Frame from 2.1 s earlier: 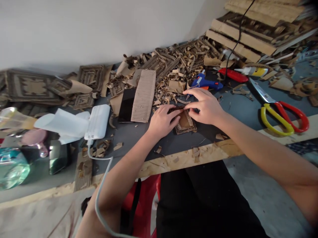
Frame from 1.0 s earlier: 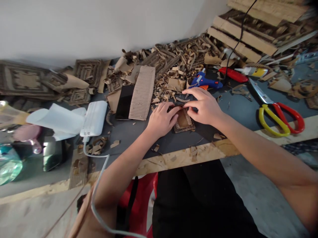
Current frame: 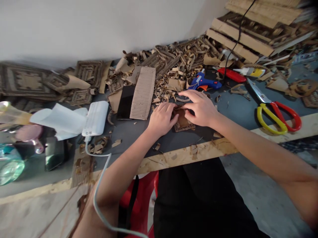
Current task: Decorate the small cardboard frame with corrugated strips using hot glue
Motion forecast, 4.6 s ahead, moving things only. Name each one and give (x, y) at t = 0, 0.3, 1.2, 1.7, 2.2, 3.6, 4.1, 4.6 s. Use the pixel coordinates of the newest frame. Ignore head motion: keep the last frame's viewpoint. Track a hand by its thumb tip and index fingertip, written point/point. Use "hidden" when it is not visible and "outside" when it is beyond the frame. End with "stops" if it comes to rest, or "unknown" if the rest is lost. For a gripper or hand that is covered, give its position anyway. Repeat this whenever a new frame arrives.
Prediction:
small rectangular cardboard frame: (183, 120) (183, 120) (185, 113) (184, 111) (184, 110) (182, 110) (182, 111) (183, 113)
red and yellow scissors: (270, 108) (270, 108) (270, 108) (266, 106) (256, 109) (212, 113) (211, 113) (211, 117)
left hand: (177, 114)/(175, 108) (177, 114)/(175, 107) (178, 110)/(177, 109) (177, 106)/(175, 105) stops
right hand: (187, 110)/(182, 111) (189, 110)/(182, 108) (191, 110)/(186, 105) (258, 117)/(277, 116) (239, 124)/(254, 112) (212, 117)/(222, 110) (214, 119)/(223, 112) (206, 123)/(222, 117)

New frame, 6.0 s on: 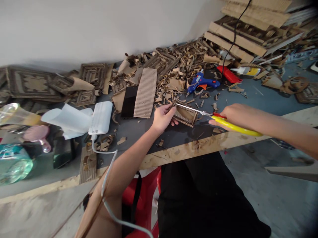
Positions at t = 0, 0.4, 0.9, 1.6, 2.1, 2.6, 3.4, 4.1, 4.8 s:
red and yellow scissors: (214, 117) (221, 111) (218, 115) (214, 111) (211, 113) (211, 119) (209, 113) stops
right hand: (210, 121)/(230, 125) (209, 112)/(236, 120) (210, 121)/(235, 122) (213, 117)/(232, 114) (208, 120)/(226, 114) (211, 123)/(224, 128) (206, 120)/(223, 119) (209, 116)/(221, 108) (209, 118)/(224, 114)

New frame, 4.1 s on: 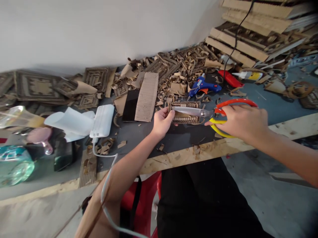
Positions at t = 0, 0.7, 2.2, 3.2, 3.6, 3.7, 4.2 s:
right hand: (210, 120)/(223, 112) (210, 122)/(226, 119) (207, 124)/(223, 118) (208, 127)/(235, 126) (209, 128)/(234, 128) (208, 128)/(231, 125) (210, 125)/(227, 120)

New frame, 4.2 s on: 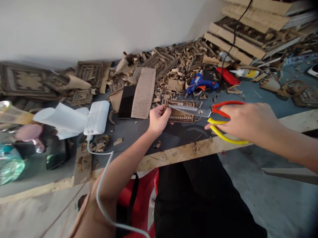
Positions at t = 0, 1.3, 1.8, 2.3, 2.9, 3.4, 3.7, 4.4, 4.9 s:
small rectangular cardboard frame: (181, 111) (180, 111) (182, 113) (184, 116) (184, 116) (182, 112) (182, 111) (188, 122) (187, 124)
red and yellow scissors: (210, 115) (209, 115) (212, 116) (221, 112) (224, 108) (246, 100) (249, 100) (257, 99) (257, 99)
left hand: (172, 109)/(174, 109) (172, 109)/(172, 110) (174, 109)/(173, 111) (177, 110)/(174, 114) (177, 109)/(173, 114) (174, 107)/(173, 110) (175, 105)/(172, 110) (183, 115)/(179, 118) (184, 116)/(179, 119)
right hand: (207, 123)/(223, 118) (206, 124)/(220, 119) (204, 124)/(229, 125) (215, 119)/(236, 120) (223, 94)/(230, 112) (236, 104)/(249, 107) unknown

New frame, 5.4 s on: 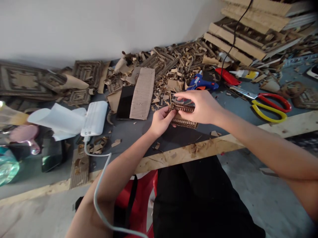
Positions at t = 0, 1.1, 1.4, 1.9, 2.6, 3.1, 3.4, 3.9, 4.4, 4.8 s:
small rectangular cardboard frame: (184, 114) (179, 114) (181, 113) (182, 112) (180, 112) (174, 104) (179, 103) (177, 114) (183, 123) (183, 123)
left hand: (179, 111)/(176, 113) (171, 108)/(171, 113) (173, 109)/(170, 116) (179, 110)/(173, 115) (177, 110)/(173, 116) (165, 100)/(162, 98) (168, 102)/(165, 99) (172, 108)/(167, 100) (161, 105)/(162, 100) (163, 107)/(166, 103)
right hand: (180, 107)/(174, 96) (176, 109)/(171, 103) (177, 108)/(174, 104) (178, 108)/(176, 102) (179, 105)/(172, 102) (181, 97)/(178, 90) (185, 93)/(180, 82) (177, 100)/(173, 100) (186, 90)/(180, 93) (177, 102)/(179, 104)

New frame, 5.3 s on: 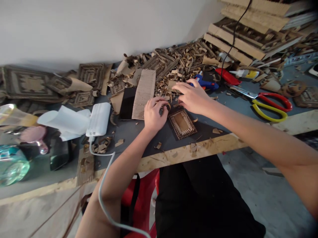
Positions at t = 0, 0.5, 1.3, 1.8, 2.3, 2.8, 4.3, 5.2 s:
red and yellow scissors: (257, 100) (257, 100) (257, 100) (257, 100) (257, 100) (257, 100) (283, 93) hidden
short corrugated cardboard strip: (164, 106) (169, 114) (176, 114) (178, 112) (176, 109) (179, 112) (175, 102) (174, 107)
left hand: (164, 107)/(168, 104) (172, 113)/(174, 112) (174, 115)/(175, 117) (176, 116)/(178, 115) (177, 111)/(177, 108) (180, 112)/(179, 113) (174, 106)/(174, 108) (176, 107)/(174, 109)
right hand: (181, 99)/(178, 103) (184, 111)/(182, 113) (183, 112)/(180, 111) (185, 109)/(182, 111) (182, 106)/(179, 109) (183, 110)/(179, 111) (260, 114)/(268, 109) unknown

